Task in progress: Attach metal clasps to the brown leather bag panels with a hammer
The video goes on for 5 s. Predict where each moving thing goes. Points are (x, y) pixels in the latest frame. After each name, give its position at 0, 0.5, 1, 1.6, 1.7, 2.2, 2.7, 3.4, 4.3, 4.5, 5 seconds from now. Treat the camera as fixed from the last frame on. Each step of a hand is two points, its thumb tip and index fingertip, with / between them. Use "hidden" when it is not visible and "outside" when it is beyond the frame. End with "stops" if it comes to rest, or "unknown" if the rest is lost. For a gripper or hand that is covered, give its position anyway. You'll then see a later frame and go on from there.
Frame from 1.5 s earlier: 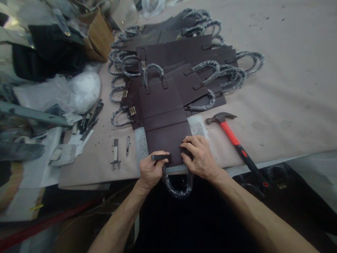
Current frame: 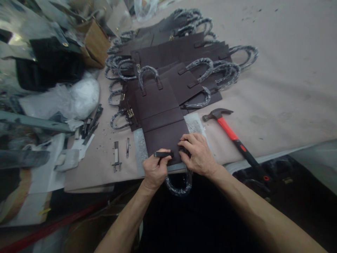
red and black claw hammer: (233, 137) (233, 137) (233, 137) (234, 148) (232, 151) (224, 161) (209, 179) (225, 145) stops
flat dark chisel punch: (164, 155) (165, 153) (168, 152) (168, 153) (168, 153) (169, 153) (170, 155) (169, 155) (113, 140) (116, 141) (120, 145)
left hand: (168, 155)/(170, 152) (168, 154)/(171, 152) (170, 154)/(172, 153) (171, 155)/(173, 152) (171, 155)/(173, 152) (172, 155)/(174, 152) (172, 156)/(174, 153) (172, 157)/(175, 153) (116, 143)/(116, 145) (116, 141)/(117, 143) (128, 148)/(127, 150)
right hand: (182, 151)/(178, 147) (182, 152)/(178, 147) (183, 151)/(181, 145) (227, 154)/(228, 152) (223, 152)/(227, 154) (228, 193)/(240, 194) (227, 193)/(249, 199) (194, 149)/(192, 137) (179, 153)/(174, 145) (179, 153)/(174, 145) (179, 155)/(173, 147)

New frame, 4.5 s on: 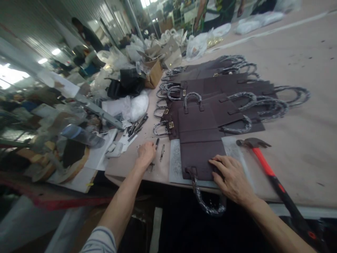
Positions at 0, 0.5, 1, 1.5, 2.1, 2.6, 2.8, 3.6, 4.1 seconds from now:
red and black claw hammer: (269, 172) (269, 172) (269, 172) (269, 172) (269, 172) (273, 174) (271, 178) (258, 201) (284, 187)
slim round metal punch: (162, 153) (165, 151) (182, 159) (199, 164) (201, 164) (205, 170) (206, 169) (206, 172) (206, 169)
left hand: (156, 146)/(155, 147) (163, 154)/(161, 156) (187, 159)/(182, 155) (202, 164)/(201, 164) (203, 166)/(205, 167) (206, 170)/(209, 171) stops
right hand: (215, 171)/(210, 162) (215, 174)/(210, 164) (215, 173)/(210, 164) (215, 174)/(210, 164) (215, 174)/(211, 164) (267, 180)/(269, 176) unknown

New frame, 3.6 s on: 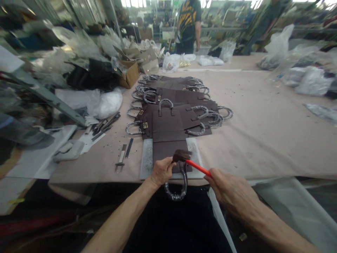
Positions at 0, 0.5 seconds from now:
red and black claw hammer: (204, 171) (218, 164)
right hand: (209, 173)/(213, 181) (216, 170)/(223, 177)

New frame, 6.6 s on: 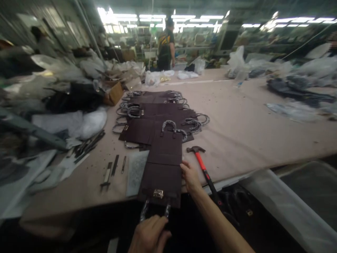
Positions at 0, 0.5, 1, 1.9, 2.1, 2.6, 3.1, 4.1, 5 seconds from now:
brown leather bag panel: (164, 169) (162, 161) (159, 153) (157, 146) stops
two-pronged metal punch: (107, 176) (107, 176) (107, 176) (107, 176) (108, 170) (106, 173) (125, 172) (137, 181) (138, 183)
left hand: (162, 228)/(170, 224) (171, 227)/(175, 218) (177, 206)/(178, 197) (145, 177)/(147, 175) (106, 174)/(103, 174) (109, 180)/(102, 181) (132, 173)/(130, 170) (145, 178)/(144, 176) (145, 178)/(145, 177)
right hand: (180, 163)/(178, 161) (175, 159)/(175, 154) (171, 148)/(172, 143) (162, 169)/(161, 161) stops

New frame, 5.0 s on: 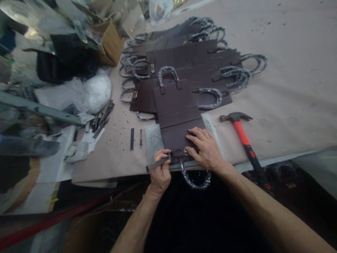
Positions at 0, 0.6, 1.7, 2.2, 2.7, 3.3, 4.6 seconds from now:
red and black claw hammer: (245, 143) (245, 143) (251, 157) (225, 167) (215, 172) (244, 138) (247, 145)
two-pronged metal punch: (159, 162) (165, 157) (173, 155) (173, 152) (174, 153) (172, 152) (177, 147)
left hand: (167, 159)/(168, 157) (173, 155)/(174, 155) (173, 156)/(176, 154) (173, 155)/(177, 155) (174, 155)/(178, 154) (174, 155)/(176, 151) (187, 149)/(186, 147)
right hand: (187, 147)/(186, 138) (187, 148)/(186, 138) (235, 147)/(241, 149) (219, 186)/(228, 191) (222, 187)/(235, 196) (236, 141)/(238, 138) (205, 154)/(201, 146)

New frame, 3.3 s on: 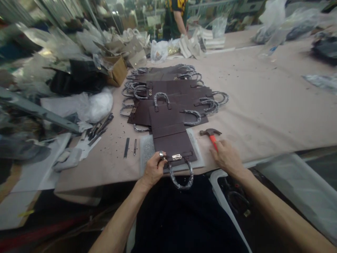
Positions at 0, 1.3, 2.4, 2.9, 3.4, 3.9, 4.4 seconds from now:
red and black claw hammer: (216, 148) (219, 153) (219, 153) (219, 153) (219, 153) (218, 151) (240, 140)
two-pronged metal punch: (163, 156) (166, 151) (177, 155) (176, 157) (182, 154) (184, 153) (188, 149)
left hand: (164, 159)/(166, 156) (174, 153)/(173, 152) (183, 155)/(185, 153) (183, 156)/(185, 155) (185, 154)/(188, 153) stops
right hand: (210, 149)/(212, 147) (189, 159)/(185, 152) (194, 163)/(188, 162) (195, 163)/(189, 161) (195, 163)/(188, 160) (215, 152)/(217, 147) (231, 145)/(231, 152)

